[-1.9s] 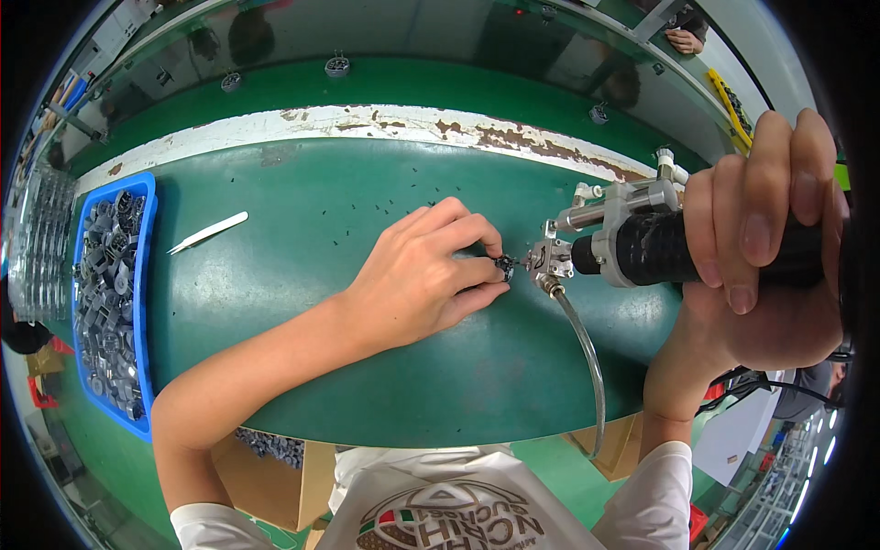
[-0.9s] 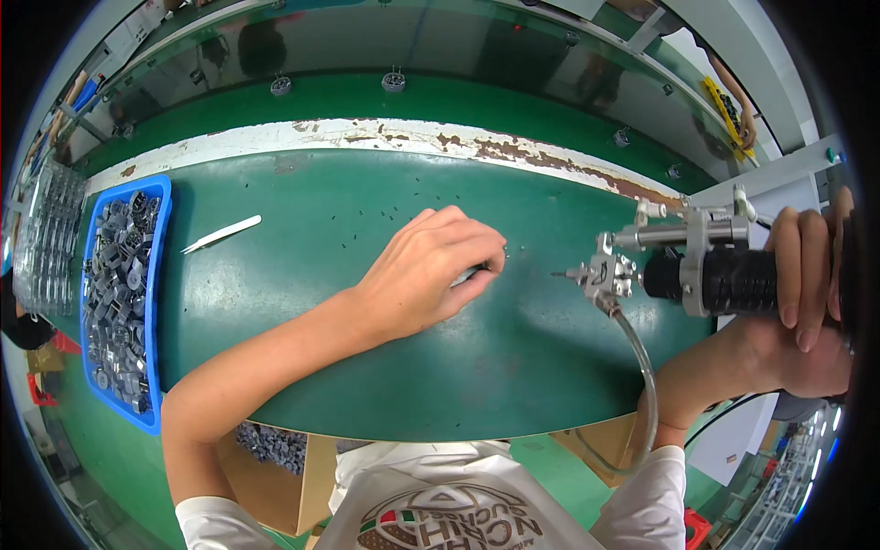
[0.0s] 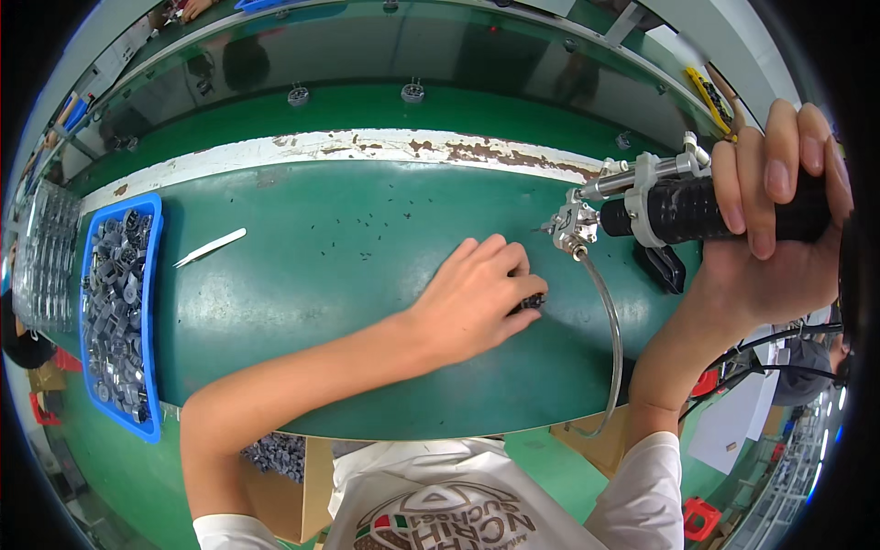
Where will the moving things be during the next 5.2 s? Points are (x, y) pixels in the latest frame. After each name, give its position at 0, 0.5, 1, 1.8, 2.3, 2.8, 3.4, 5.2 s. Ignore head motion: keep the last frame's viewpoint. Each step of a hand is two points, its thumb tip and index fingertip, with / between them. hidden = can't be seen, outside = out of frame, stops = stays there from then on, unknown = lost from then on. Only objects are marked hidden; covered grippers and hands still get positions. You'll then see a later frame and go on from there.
black pneumatic screwdriver with feed tube: (670, 212) (614, 231) (564, 222) (711, 258) (695, 243) (674, 212) (595, 223) (584, 221)
small black plug adapter: (531, 300) (469, 269) (472, 264) (392, 248) hidden hidden hidden hidden
small black plug adapter: (298, 96) (298, 96) (298, 96) (298, 96) (298, 96) (434, 96) (477, 269) (481, 268)
left hand: (523, 320)/(533, 290) (473, 288)/(487, 245) (476, 287)/(493, 222) (405, 274)/(401, 184) (191, 186)/(181, 155) (444, 110)/(427, 97) (478, 290)/(469, 260) (474, 288)/(470, 276)
right hand: (824, 165)/(809, 174) (802, 164)/(776, 180) (746, 123)/(717, 155) (836, 249)/(827, 259) unknown

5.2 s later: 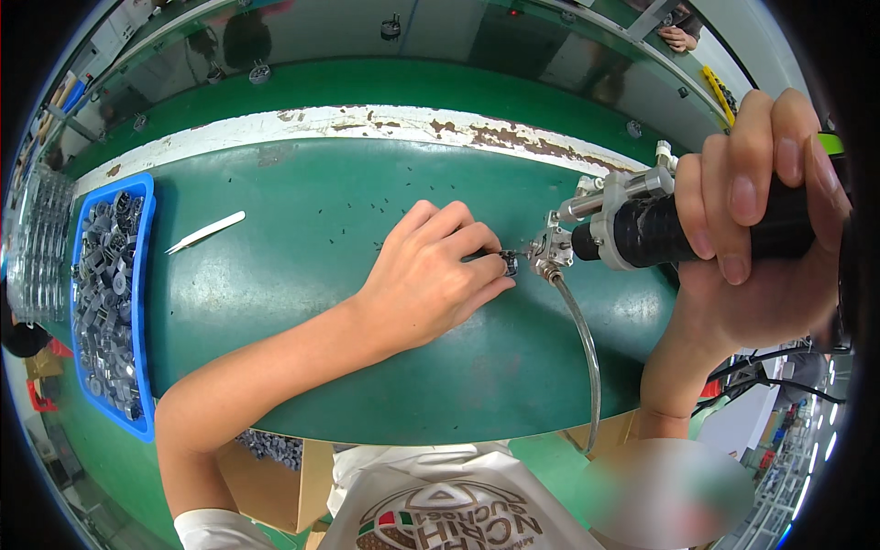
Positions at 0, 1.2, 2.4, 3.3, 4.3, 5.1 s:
black pneumatic screwdriver with feed tube: (643, 231) hidden (643, 218) (710, 205) (637, 219) (626, 211)
small black plug adapter: (505, 264) (484, 211) (501, 251) stops
left hand: (493, 284)/(490, 271) (487, 235)/(488, 199) (498, 271)/(505, 236) (471, 245)/(498, 222) (490, 268)/(497, 239) (491, 270)/(497, 242)

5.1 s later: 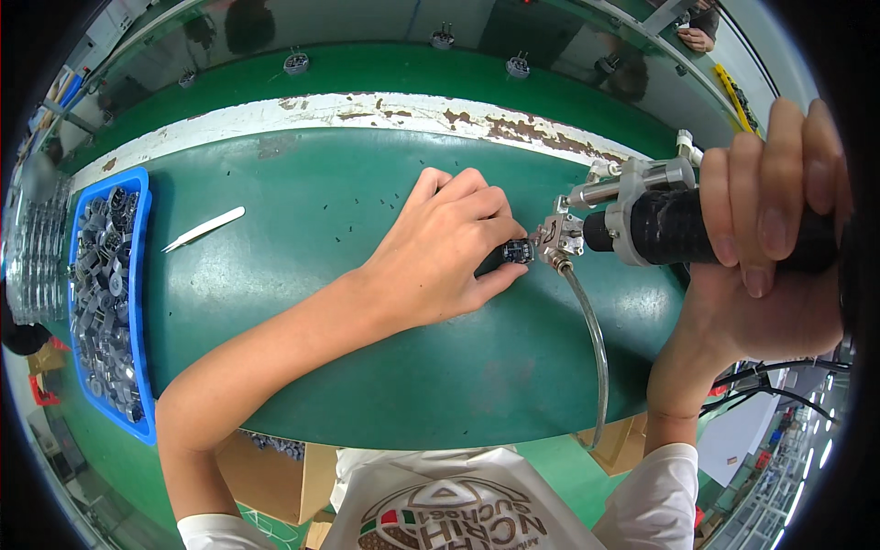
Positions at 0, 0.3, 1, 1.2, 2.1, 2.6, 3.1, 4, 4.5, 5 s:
black pneumatic screwdriver with feed tube: (663, 227) (671, 229) (774, 275) (777, 279) (689, 239) (681, 236) (758, 280) (679, 269) (694, 259) (737, 272)
small black plug adapter: (296, 63) (296, 63) (296, 63) (296, 63) (541, 261) (539, 260) (540, 260) (536, 261) (538, 263) hidden
left hand: (505, 269)/(513, 240) (507, 266)/(515, 236) (154, 200)/(143, 169) (328, 90)/(331, 66) (518, 277)/(522, 267) (520, 276)/(523, 267) (514, 275)/(522, 261) (512, 273)/(532, 245) (510, 275)/(527, 244) (118, 252)/(105, 226)

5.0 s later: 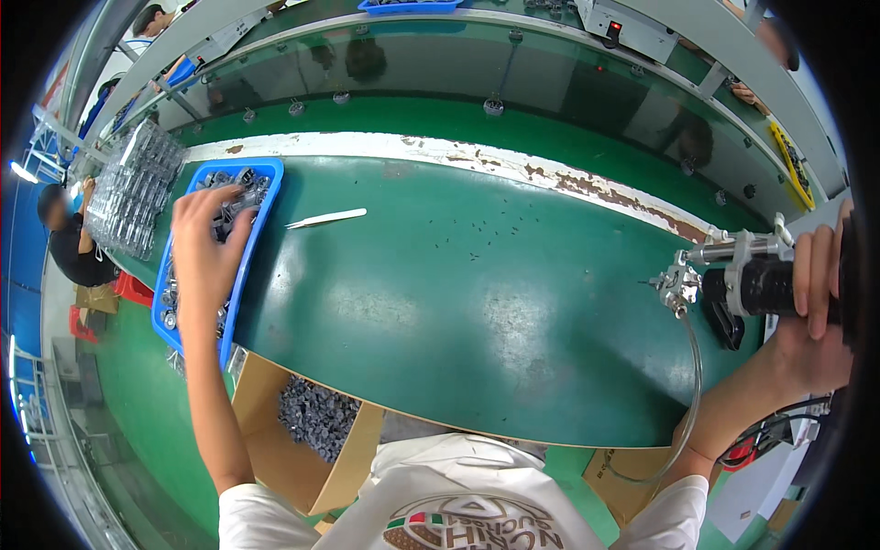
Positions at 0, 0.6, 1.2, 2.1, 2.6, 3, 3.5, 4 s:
black pneumatic screwdriver with feed tube: (696, 255) (735, 269) (708, 251) (664, 245) (684, 249) (696, 269) (659, 263) (649, 245)
small black plug adapter: (494, 106) (494, 106) (592, 264) (580, 257) stops
left hand: (247, 214)/(241, 191) (500, 123)/(506, 108) (556, 289)/(566, 281) (560, 300)/(568, 290) (560, 299)/(568, 291) (558, 299)/(566, 282) (558, 299)/(577, 274) (562, 299)/(578, 280)

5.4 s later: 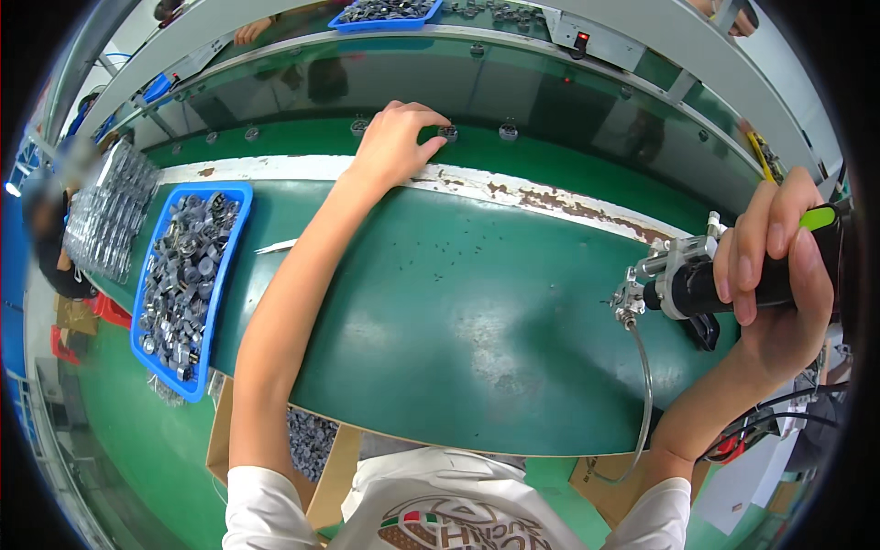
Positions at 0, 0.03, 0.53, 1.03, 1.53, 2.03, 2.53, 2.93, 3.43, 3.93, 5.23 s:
black pneumatic screwdriver with feed tube: (692, 286) (691, 284) (675, 274) (622, 261) (611, 255) (608, 250) (679, 286) (617, 271) (601, 268) (709, 306) (702, 257)
small black plug adapter: (448, 133) (449, 133) (536, 278) (529, 282) (529, 282) (529, 282) (529, 287) (528, 289) (528, 288) (489, 288) hidden
small black plug adapter housing: (252, 133) (252, 133) (252, 133) (252, 133) (252, 133) (252, 133) (252, 133) (252, 133) (252, 133) (252, 133) (464, 157)
left hand: (428, 146)/(435, 130) (438, 145)/(443, 131) (514, 286)/(524, 277) (513, 309)/(527, 296) unknown
right hand: (791, 220)/(776, 229) (792, 221)/(778, 231) (803, 214)/(779, 225) (763, 201)/(738, 209) (738, 175)/(714, 188) (732, 155)/(713, 192) (817, 238)/(800, 248) (754, 198)/(740, 216) (730, 184)/(711, 217) unknown

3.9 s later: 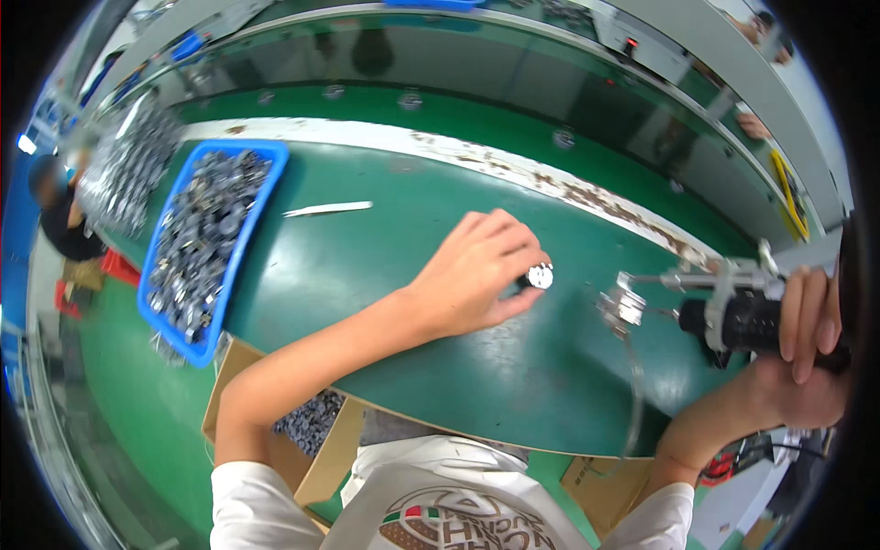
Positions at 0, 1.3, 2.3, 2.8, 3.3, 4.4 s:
black pneumatic screwdriver with feed tube: (743, 322) (745, 274) (729, 286) (719, 284) (686, 274) (731, 271)
small black plug adapter housing: (410, 100) (510, 145) (572, 295) (572, 294) (573, 294) (562, 297)
left hand: (521, 284)/(535, 262) (502, 164)/(505, 155) (547, 240)/(561, 235) (552, 308)/(568, 299) (555, 307)/(565, 296) (561, 259)/(567, 254)

